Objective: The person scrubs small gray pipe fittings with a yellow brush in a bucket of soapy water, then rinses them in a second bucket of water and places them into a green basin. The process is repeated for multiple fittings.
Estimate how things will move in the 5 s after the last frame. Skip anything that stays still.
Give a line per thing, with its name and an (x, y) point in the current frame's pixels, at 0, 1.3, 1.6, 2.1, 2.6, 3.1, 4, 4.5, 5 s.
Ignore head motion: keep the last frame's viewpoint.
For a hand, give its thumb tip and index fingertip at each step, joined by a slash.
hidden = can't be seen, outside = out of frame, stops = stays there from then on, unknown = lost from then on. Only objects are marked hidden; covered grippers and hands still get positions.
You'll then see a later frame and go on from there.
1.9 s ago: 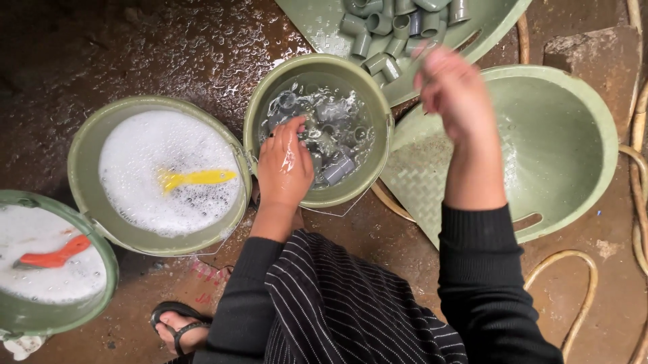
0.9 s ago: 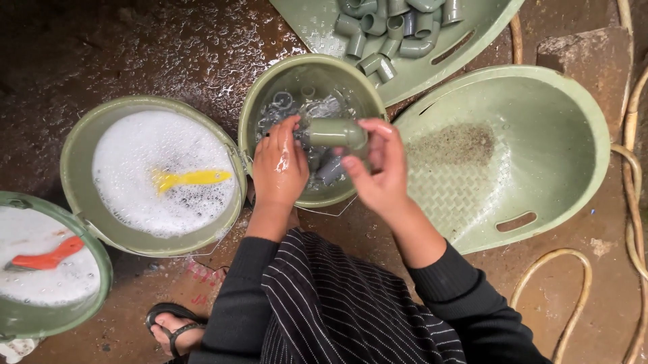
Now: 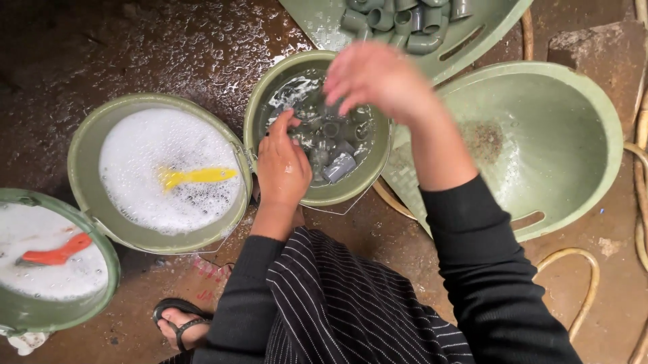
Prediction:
bunch of gray pipe fittings: hidden (341, 149) (349, 138) (365, 97) hidden hidden hidden hidden hidden
gray-green elbow pipe fitting: hidden hidden hidden hidden hidden hidden (324, 171) (354, 153) hidden
left hand: (290, 143)/(292, 113) (314, 149)/(306, 118) (317, 152)/(295, 103) (318, 149)/(313, 132) (308, 142)/(309, 125) (294, 140)/(297, 117) (310, 157)/(327, 134) (303, 140)/(307, 119) (293, 140)/(299, 118)
right hand: (348, 62)/(336, 70) (325, 156)/(339, 132) (334, 147)/(353, 122) (350, 100)/(354, 81) outside (332, 172)/(315, 128) (326, 204)/(312, 172) (364, 170)/(346, 123) outside

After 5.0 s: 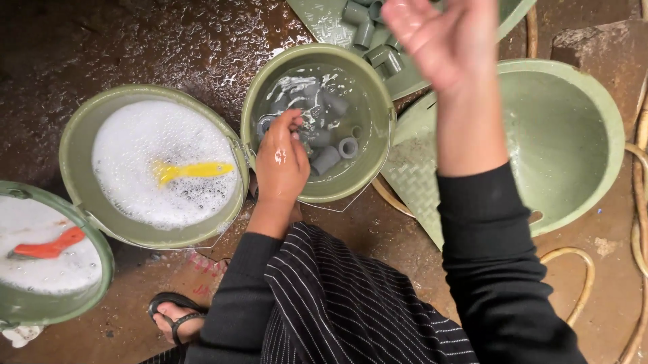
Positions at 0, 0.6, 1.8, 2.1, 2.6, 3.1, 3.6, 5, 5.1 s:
bunch of gray pipe fittings: hidden hidden (343, 164) (382, 118) (441, 3) (462, 21) stops
bunch of gray and green pipe fittings: hidden hidden hidden hidden hidden hidden (316, 133) outside hidden
left hand: (291, 137)/(297, 114) (291, 138)/(292, 113) (293, 138)/(292, 114) (289, 142)/(295, 116) (289, 142)/(294, 117) (289, 140)/(292, 113) (289, 139)/(291, 115) (304, 135)/(303, 116) (303, 138)/(299, 118)
right hand: outside (309, 121)/(293, 100) (323, 176)/(318, 129) (364, 123)/(361, 81) outside (306, 134)/(299, 106) (326, 152)/(311, 124) outside outside

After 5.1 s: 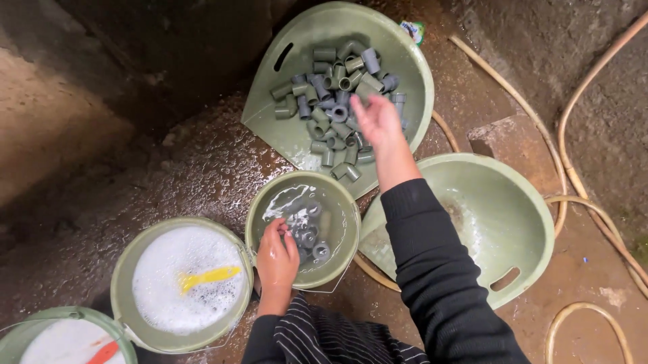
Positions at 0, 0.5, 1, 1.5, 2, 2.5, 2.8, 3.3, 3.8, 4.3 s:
bunch of blue-gray pipe fittings: hidden hidden (298, 224) (326, 228) (348, 224) (397, 105) (380, 99) hidden hidden hidden
bunch of gray and green pipe fittings: hidden hidden hidden hidden hidden hidden hidden hidden (298, 232) (315, 241)
right hand: (372, 98)/(368, 94) (316, 260)/(293, 227) (301, 239)/(295, 223) (322, 229)/(327, 210) (342, 231)/(341, 207) (387, 114)/(405, 111) (379, 103)/(375, 107) (303, 243)/(291, 211) (301, 254)/(290, 228) (310, 252)/(313, 244)

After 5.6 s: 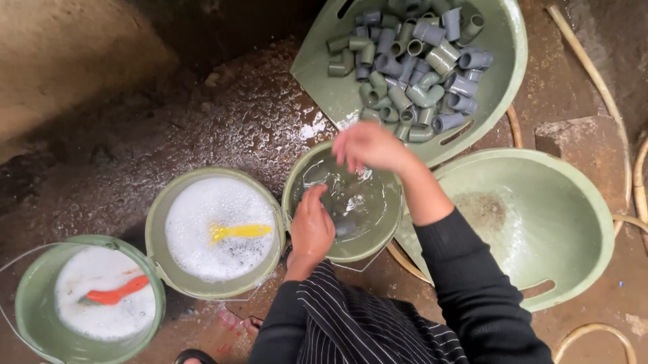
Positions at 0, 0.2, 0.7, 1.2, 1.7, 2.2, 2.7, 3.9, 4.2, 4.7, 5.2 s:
bunch of gray and green pipe fittings: hidden hidden hidden (343, 219) (374, 220) (374, 238) (474, 44) hidden hidden hidden hidden
bunch of blue-gray pipe fittings: hidden hidden hidden hidden hidden hidden hidden (348, 227) (352, 232) (377, 228) (389, 219)
left hand: (319, 209)/(325, 188) (318, 207)/(321, 187) (333, 206)/(342, 177) (328, 203)/(337, 176) (322, 208)/(334, 178) (325, 206)/(333, 177) (323, 210)/(330, 176) (319, 207)/(318, 174) stops
right hand: (352, 148)/(337, 150) (333, 216)/(321, 176) (339, 219)/(330, 195) (339, 239)/(337, 217) (368, 236)/(361, 211) (373, 256)/(366, 238) (505, 21)/(493, 41) (338, 246)/(335, 221) (339, 243)/(322, 220) (369, 237)/(357, 214) (373, 233)/(367, 205)

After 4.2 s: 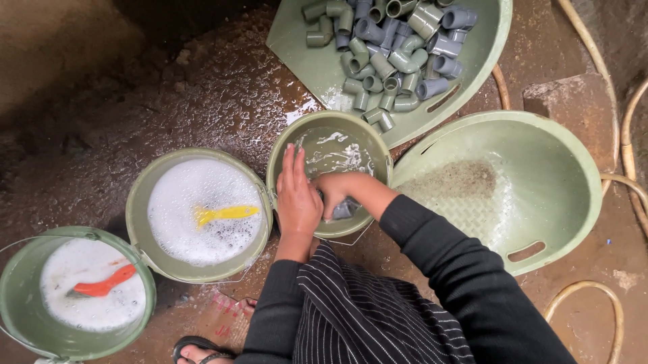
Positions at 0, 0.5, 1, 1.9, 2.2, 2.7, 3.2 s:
bunch of blue-gray pipe fittings: (342, 207) (366, 200) (377, 189) (451, 59) (467, 9) hidden hidden
left hand: (304, 183)/(300, 151) (302, 181)/(301, 150) (304, 182)/(302, 150) (307, 185)/(308, 155) (308, 181)/(306, 153) (318, 183)/(316, 154) (159, 237)/(175, 251)
right hand: (330, 220)/(312, 198) (358, 210)/(345, 187) (360, 204)/(354, 177) (443, 42)/(455, 47) (506, 2)/(496, 14) (411, 69)/(394, 68) (231, 228)/(213, 201)

